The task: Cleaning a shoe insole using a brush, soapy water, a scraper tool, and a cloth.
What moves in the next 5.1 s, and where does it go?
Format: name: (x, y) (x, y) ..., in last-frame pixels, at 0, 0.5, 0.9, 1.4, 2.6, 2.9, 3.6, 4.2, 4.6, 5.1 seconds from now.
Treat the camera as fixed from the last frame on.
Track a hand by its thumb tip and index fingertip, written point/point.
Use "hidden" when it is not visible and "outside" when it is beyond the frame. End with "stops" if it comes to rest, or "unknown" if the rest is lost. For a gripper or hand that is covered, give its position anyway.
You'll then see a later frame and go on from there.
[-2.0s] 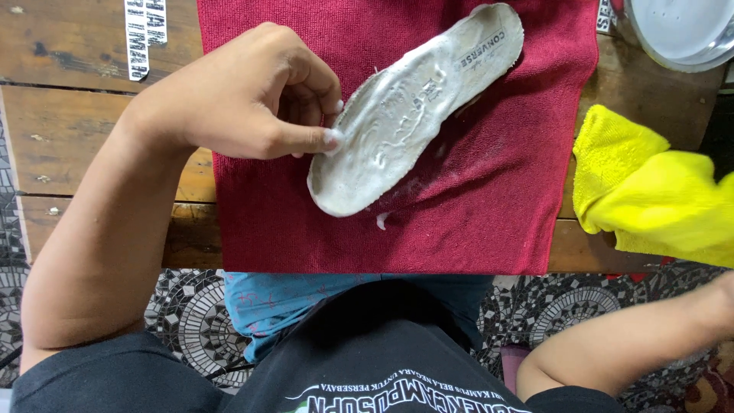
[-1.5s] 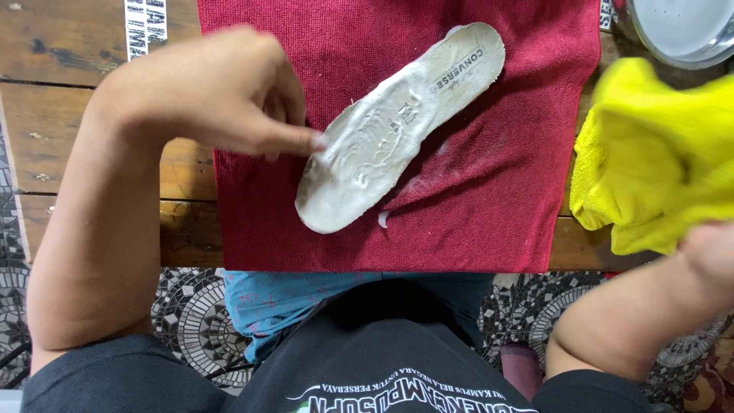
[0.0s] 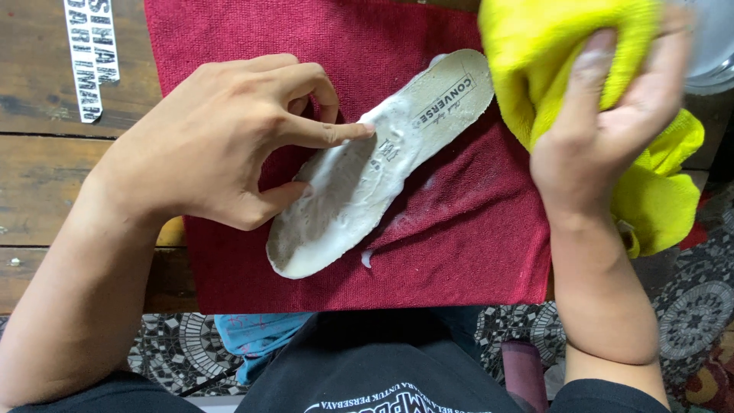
white Converse shoe insole: (376, 163) (382, 160) (381, 156) (383, 156) (349, 187) stops
yellow microfiber cloth: (596, 109) (657, 148) (644, 139) (647, 140) (623, 134) (625, 139) (612, 135) (623, 139) (618, 129) (617, 143)
left hand: (309, 175)/(382, 139) (315, 173)/(380, 137) (401, 169)/(416, 102) (423, 218)/(417, 75) (396, 194)/(434, 125) (392, 199)/(425, 130) (397, 193)/(424, 127) (402, 187)/(424, 131) stops
right hand: (607, 39)/outside (484, 82)/(506, 54) (482, 66)/(493, 70) (479, 74)/(491, 83) (454, 100)/(454, 115) (471, 96)/(467, 115) (456, 117)/(451, 127) (460, 99)/(460, 96) (461, 131)/(454, 138) (453, 102)/(455, 95)

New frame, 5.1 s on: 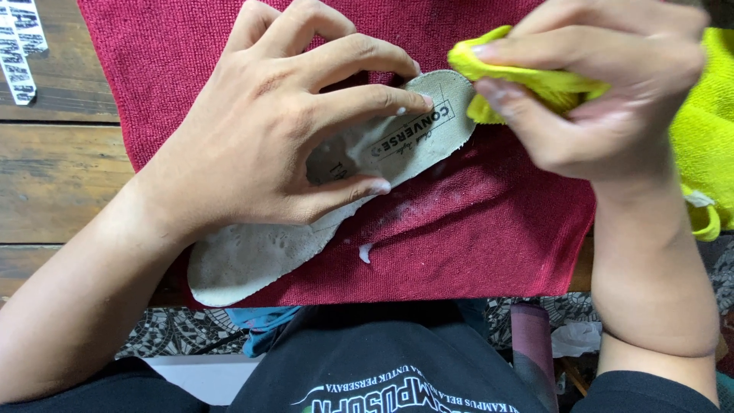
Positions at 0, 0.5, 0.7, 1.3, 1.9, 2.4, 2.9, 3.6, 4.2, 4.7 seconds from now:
yellow microfiber cloth: (700, 126) (677, 102) (674, 103) (667, 117) (663, 104) (676, 115) (666, 116) (671, 116) (703, 125) (694, 122)
left hand: (400, 184)/(429, 105) (399, 185)/(412, 109) (401, 186)/(408, 115) (402, 190)/(409, 110) (405, 192)/(412, 116) (404, 190)/(412, 117) (402, 187)/(409, 113) (404, 191)/(410, 114) (403, 198)/(418, 117) (400, 197)/(416, 115)
right hand: (469, 65)/(472, 55) (444, 116)/(449, 111) (448, 151)/(456, 152) (440, 82)/(441, 79) (453, 165)/(471, 169) (456, 133)/(453, 139) (443, 126)/(441, 129) (437, 125)/(445, 120) (444, 175)/(457, 179) (443, 129)/(453, 124)

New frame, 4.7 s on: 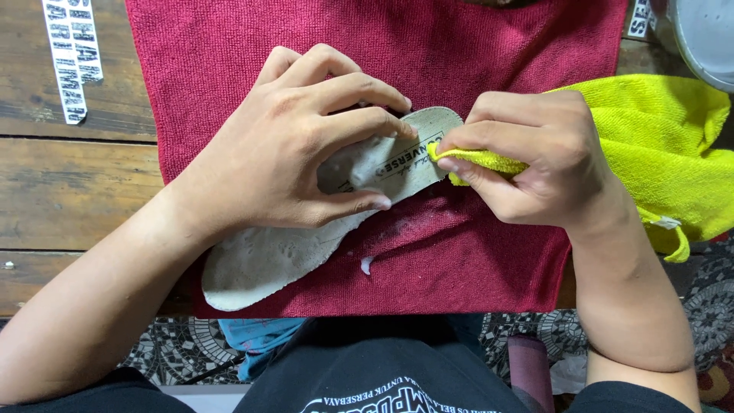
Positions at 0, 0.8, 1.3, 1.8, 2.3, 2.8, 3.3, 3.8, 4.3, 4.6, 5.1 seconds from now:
yellow microfiber cloth: (634, 147) (621, 143) (614, 144) (634, 161) (657, 149) (627, 148) (596, 143) (602, 144) (635, 173) (625, 173) (627, 173)
right hand: (435, 152)/(444, 148) (440, 140)/(434, 125) (482, 158)/(452, 167) (463, 112)/(459, 111) (467, 155)/(463, 158) (448, 133)/(443, 130) (458, 171)/(455, 183) (434, 172)/(437, 175) (439, 122)/(441, 122) (446, 146)/(437, 153) (453, 188)/(458, 208)

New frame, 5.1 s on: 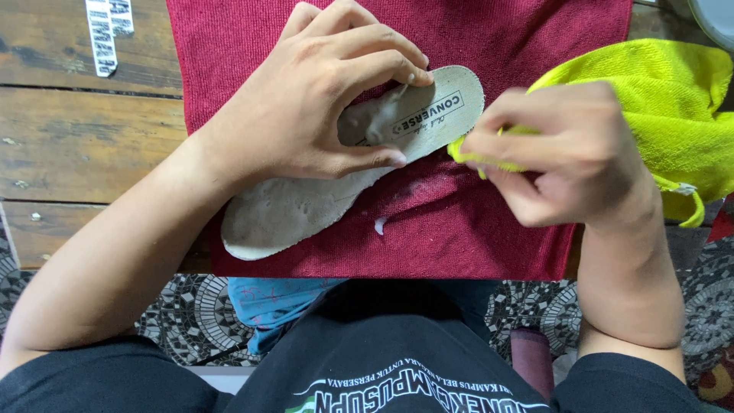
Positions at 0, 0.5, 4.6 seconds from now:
white Converse shoe insole: (356, 146) (355, 144) (353, 171)
yellow microfiber cloth: (640, 115) (633, 114) (561, 155)
left hand: (418, 166)/(421, 89) (418, 166)/(425, 91) (399, 152)/(424, 84)

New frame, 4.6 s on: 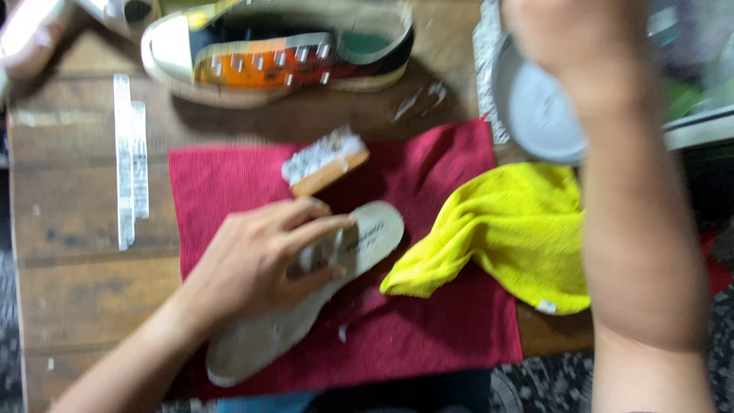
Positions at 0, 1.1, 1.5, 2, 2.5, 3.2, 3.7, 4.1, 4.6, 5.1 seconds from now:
white Converse shoe insole: (307, 293) (306, 271) stops
yellow plastic brush with handle: hidden (427, 212) (436, 216) (438, 205) (437, 213) (441, 210) (436, 220) (436, 207) (446, 209) (454, 195)

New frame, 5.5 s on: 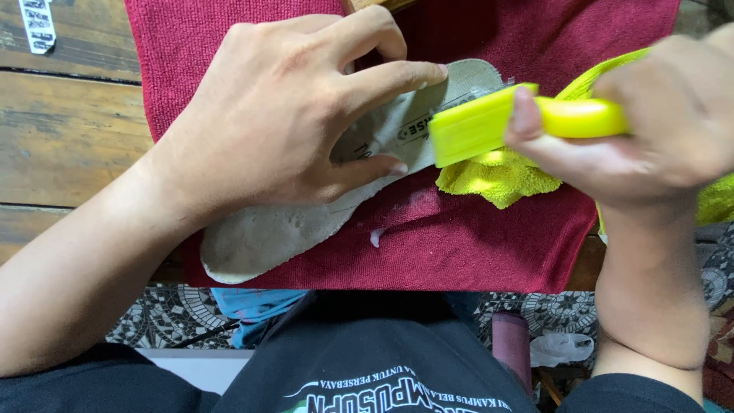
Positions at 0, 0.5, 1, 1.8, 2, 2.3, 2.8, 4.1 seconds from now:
yellow plastic brush with handle: (525, 119) (543, 102) (553, 95) (566, 91) (563, 91) (545, 98) (544, 110) hidden
right hand: (536, 72)/(610, 103) (547, 60)/(623, 102) (555, 55)/(631, 96) (567, 57)/(635, 92) (562, 58)/(624, 88) (559, 54)/(626, 86) (563, 54)/(629, 87) outside

